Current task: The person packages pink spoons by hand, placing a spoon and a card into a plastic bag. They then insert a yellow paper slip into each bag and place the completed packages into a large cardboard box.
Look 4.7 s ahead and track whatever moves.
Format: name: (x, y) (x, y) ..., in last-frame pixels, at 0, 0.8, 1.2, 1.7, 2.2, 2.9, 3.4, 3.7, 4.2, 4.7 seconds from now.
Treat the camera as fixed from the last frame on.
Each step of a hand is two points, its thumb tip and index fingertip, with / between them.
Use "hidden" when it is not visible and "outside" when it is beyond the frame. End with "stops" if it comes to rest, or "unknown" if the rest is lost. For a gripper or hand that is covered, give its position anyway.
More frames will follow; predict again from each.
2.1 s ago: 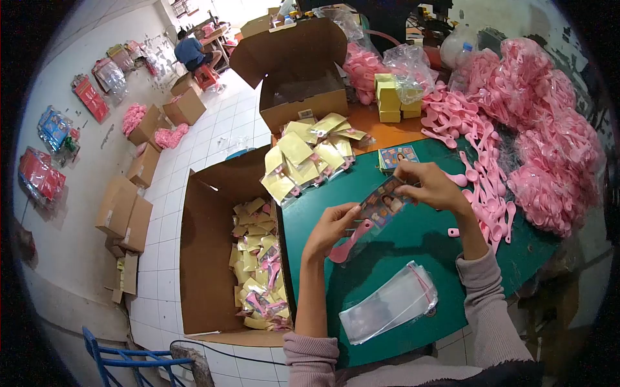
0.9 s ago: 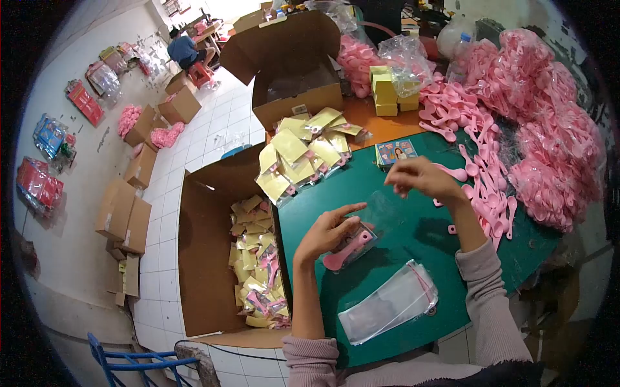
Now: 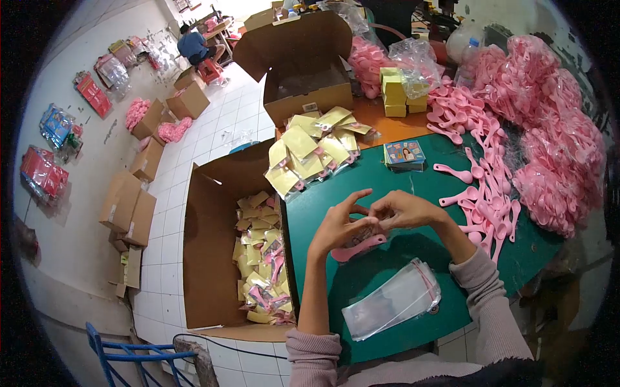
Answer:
picture card with yellow back: (361, 237) (371, 208) (371, 207) (372, 213) (373, 230) (365, 225) (370, 236) (370, 234) (370, 234) (314, 176)
clear plastic bag: (359, 243) (369, 216) (370, 216) (371, 220) (373, 235) (369, 237) (370, 239) (370, 236) (370, 237) (315, 178)
left hand: (376, 221)/(370, 191) (335, 251)/(348, 260) (337, 251)/(351, 262) (344, 253)/(358, 263) (364, 262)/(382, 272) (360, 259)/(378, 256) (374, 272)/(368, 266) (371, 264)/(362, 263) (367, 256)/(360, 250) (332, 209)/(319, 194)
right hand: (379, 231)/(374, 226) (367, 261)/(367, 250) (373, 262)/(372, 256) (376, 258)/(374, 253) (377, 279)/(378, 268) (437, 211)/(435, 181) (394, 256)/(395, 251) (393, 243)/(393, 245) (392, 247)/(389, 239) (444, 172)/(440, 162)

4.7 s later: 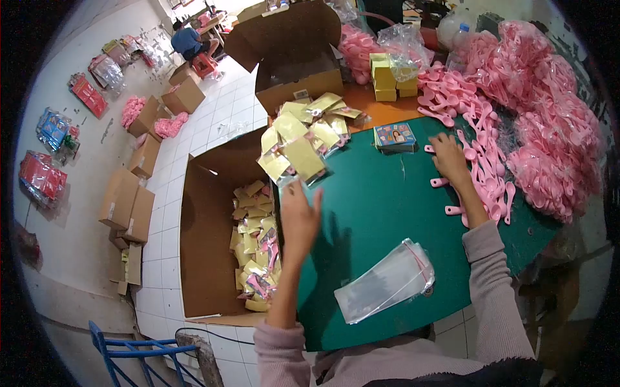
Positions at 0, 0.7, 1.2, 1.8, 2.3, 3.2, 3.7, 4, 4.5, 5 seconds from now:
pink plastic spoon: (444, 152) (410, 226) (404, 221) (385, 235) (346, 231) (341, 240) (343, 240) (354, 244) (361, 243) (372, 224)
clear plastic bag: (386, 281) (385, 275) (369, 260) (372, 256) (350, 220) (348, 232) (350, 234) (360, 237) (364, 236) (372, 217)
picture card with yellow back: (394, 134) (394, 134) (394, 134) (394, 134) (394, 134) (383, 168) (383, 195) (369, 225) (369, 227) (374, 208)
left hand: (321, 189)/(308, 175) (385, 254)/(382, 247) (364, 240)/(361, 237) (375, 244)/(378, 237) (352, 184)/(368, 189) (353, 200)/(366, 204) (356, 199)/(369, 208) (367, 203)/(368, 185) (369, 202)/(354, 173) (361, 218)/(364, 203)
right hand: (435, 153)/(431, 144) (415, 203)/(408, 190) (412, 203)/(409, 196) (398, 216)/(397, 198) (402, 121)/(410, 115) (402, 153)/(401, 147) (393, 176)/(394, 169) (377, 206)/(381, 196) (381, 212)/(380, 205) (380, 205)/(380, 199)

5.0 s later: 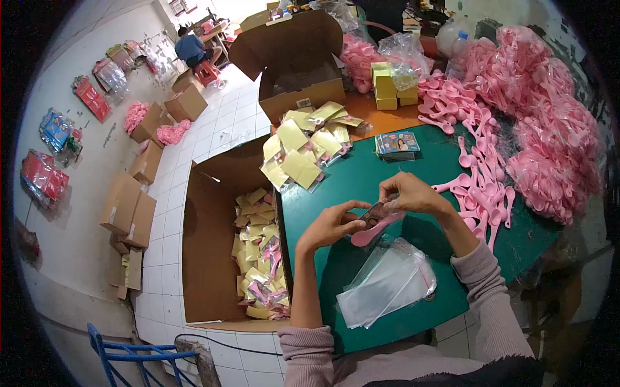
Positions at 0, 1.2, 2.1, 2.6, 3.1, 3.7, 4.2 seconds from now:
clear plastic bag: (374, 223) (355, 205) (352, 208) (352, 212) (352, 210) (360, 206) (359, 204)
picture card with yellow back: (376, 214) (354, 196) (351, 201) (351, 203) (350, 202) (358, 201) (358, 201)
left hand: (363, 224)/(366, 209) (353, 234)/(343, 219) (341, 227)/(331, 209) (350, 236)/(335, 210) (345, 235)/(352, 222) (359, 237)/(358, 229) (357, 231)/(352, 231)
right hand: (382, 212)/(381, 205) (367, 245)/(365, 233) (358, 246)/(359, 238) (357, 255)/(361, 247) (458, 146)/(459, 134) (381, 228)/(381, 218) (378, 214)/(381, 215)

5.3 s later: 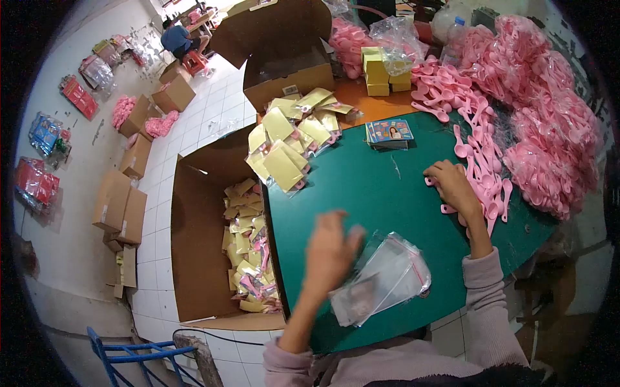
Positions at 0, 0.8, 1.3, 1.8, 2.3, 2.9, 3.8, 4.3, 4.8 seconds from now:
pink plastic spoon: (443, 180) (380, 213) (369, 235) (339, 249) (342, 252) (360, 269) (368, 252) (365, 254) hidden
clear plastic bag: (379, 276) (352, 255) (357, 247) (344, 228) (347, 233) (366, 262) (368, 245) (366, 247) (366, 227)
picture card with yellow back: (388, 131) (388, 131) (388, 131) (388, 131) (380, 158) (381, 248) (369, 239) (369, 240) (355, 213)
left hand: (353, 235)/(337, 214) (359, 236)/(354, 223) (356, 231)/(362, 226) (334, 218)/(351, 216) (339, 220)/(354, 218) (370, 244)/(373, 228) (351, 255)/(353, 230) (347, 254)/(353, 239) (334, 224)/(328, 212)
right hand: (436, 184)/(426, 175) (399, 191)/(399, 183) (384, 207)/(384, 195) (398, 129)/(401, 126) (401, 145)/(401, 139) (392, 245)/(393, 233) (385, 230)/(390, 226) (395, 228)/(390, 225) (378, 230)/(371, 226)

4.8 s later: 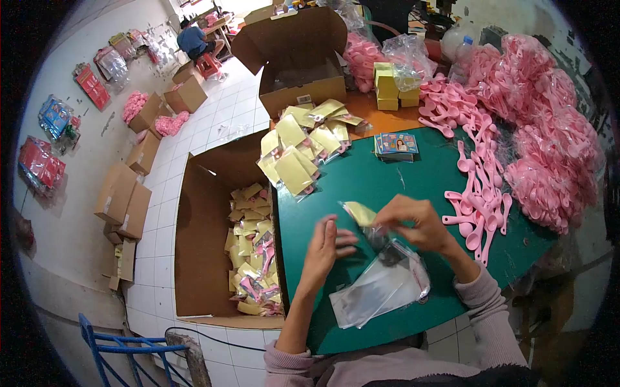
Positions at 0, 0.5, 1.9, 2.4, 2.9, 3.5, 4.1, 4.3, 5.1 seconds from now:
clear plastic bag: (372, 228) (365, 214) (366, 208) (354, 215) stops
picture card with yellow back: (362, 215) (366, 206) (367, 203) (352, 207) (354, 211) (355, 212) (357, 206) (360, 210) (357, 215)
left hand: (340, 227)/(335, 216) (363, 243)/(353, 218) (356, 242)/(342, 218) (348, 234)/(340, 214) (355, 241)/(342, 215) (351, 240)/(345, 218) (351, 240)/(354, 229) (359, 240)/(357, 236) (350, 235)/(345, 220)
right hand: (383, 233)/(377, 229) (375, 211)/(375, 193) (363, 251)/(365, 243) (392, 233)/(394, 228) (363, 260)/(362, 247) (393, 231)/(394, 224) (381, 231)/(380, 222) (382, 230)/(383, 224) (377, 224)/(373, 214)

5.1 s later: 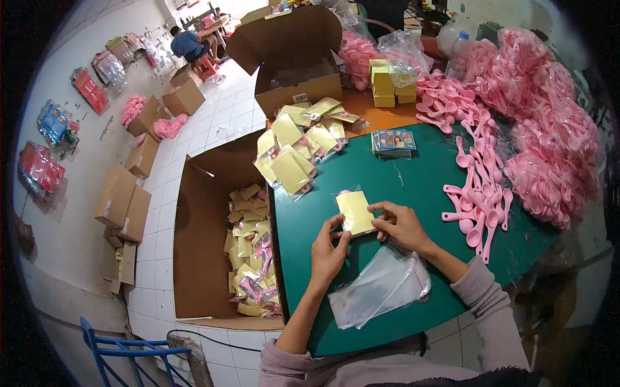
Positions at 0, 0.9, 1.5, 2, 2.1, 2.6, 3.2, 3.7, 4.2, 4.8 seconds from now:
clear plastic bag: (355, 213) (313, 161) stops
picture card with yellow back: (355, 213) (313, 160) stops
pink plastic spoon: (463, 193) (408, 182) (396, 206) (397, 213) (396, 213) (377, 197) (348, 226) (341, 228) (342, 232) (364, 212)
pink plastic spoon: hidden (421, 183) (389, 186) (389, 186) (389, 186) (389, 186) (389, 186) (389, 186) hidden hidden
clear plastic bag: (379, 283) (375, 273) (366, 258) (361, 246) (359, 241) (356, 234) (352, 216) (348, 215) (349, 224) (366, 206)
picture card with yellow back: (393, 140) (393, 140) (393, 140) (393, 140) (393, 140) (393, 140) (393, 140) (395, 140) (372, 195) (365, 199)
left hand: (348, 233)/(342, 219) (377, 244)/(379, 231) (371, 236)/(368, 220) (361, 227)/(360, 210) (354, 220)/(351, 202) (360, 217)/(359, 206) (346, 180)/(359, 183) (348, 187)/(359, 192) (356, 191)/(365, 198) (344, 218)/(348, 195)
right hand: (375, 221)/(371, 212) (416, 154)/(416, 153) (394, 180)/(396, 175) (394, 190)/(396, 183) (394, 189)/(396, 181) (382, 171)/(390, 161) (400, 129)/(404, 128) (409, 131)/(413, 127) (384, 180)/(385, 171) (381, 194)/(385, 189)

